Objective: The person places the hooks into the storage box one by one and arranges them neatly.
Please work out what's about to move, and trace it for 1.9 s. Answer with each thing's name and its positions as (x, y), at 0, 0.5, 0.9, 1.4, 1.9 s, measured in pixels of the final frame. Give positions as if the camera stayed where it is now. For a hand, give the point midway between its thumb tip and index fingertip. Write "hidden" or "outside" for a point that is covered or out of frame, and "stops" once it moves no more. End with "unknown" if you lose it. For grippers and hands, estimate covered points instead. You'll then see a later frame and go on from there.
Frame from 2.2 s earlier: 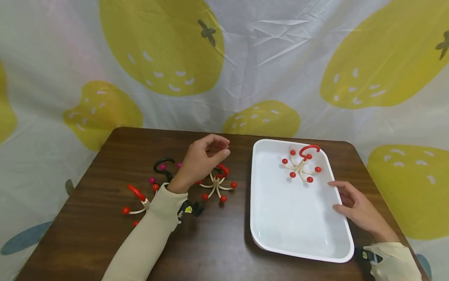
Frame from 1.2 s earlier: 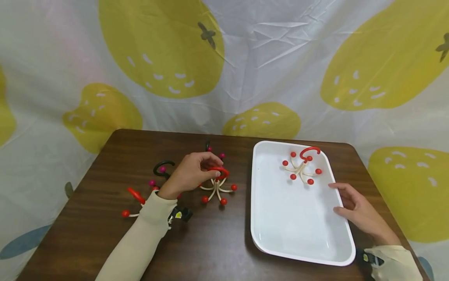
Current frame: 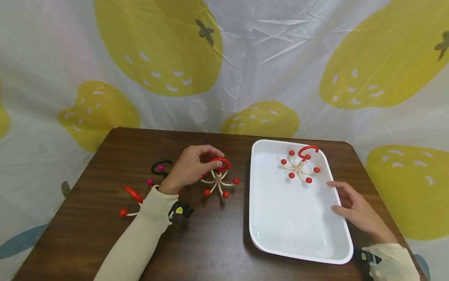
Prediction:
red and cream multi-prong hook: (219, 177) (224, 172) (228, 167) (239, 163) (256, 160)
left hand: (226, 160) (232, 153) (238, 148) (250, 143) (269, 140)

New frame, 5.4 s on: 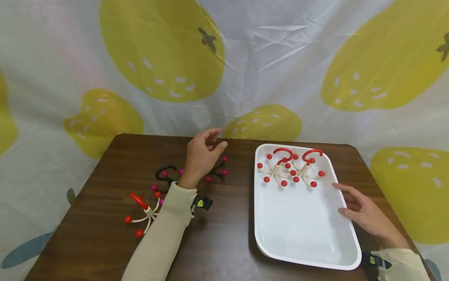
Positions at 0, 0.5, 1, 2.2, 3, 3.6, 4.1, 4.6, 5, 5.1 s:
black hook with pink balls: (213, 167) (213, 167) (212, 166) (213, 165) (215, 164) (225, 163) (238, 162) (255, 167) (269, 173) (273, 175)
left hand: (227, 137) (220, 142) (218, 145) (216, 147) (221, 145) (231, 141) (245, 141) (262, 145) (276, 151) (281, 153)

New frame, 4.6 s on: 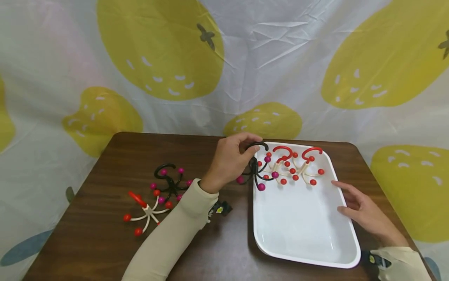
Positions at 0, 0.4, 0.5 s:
black hook with pink balls: (254, 165) (268, 171) (272, 173)
left hand: (261, 143) (275, 149) (280, 151)

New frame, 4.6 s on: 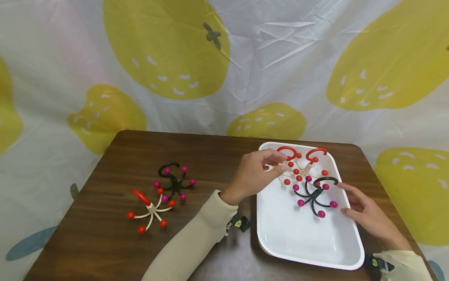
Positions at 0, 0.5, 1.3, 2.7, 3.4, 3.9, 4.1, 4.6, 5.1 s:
red and cream multi-prong hook: (152, 208) (152, 208) (152, 208) (153, 207) (159, 207) (161, 207) (162, 206) (163, 203) (169, 202)
left hand: (285, 162) (256, 158) (204, 158) (157, 192) (158, 191) (160, 189) (161, 188) (164, 186) (168, 182)

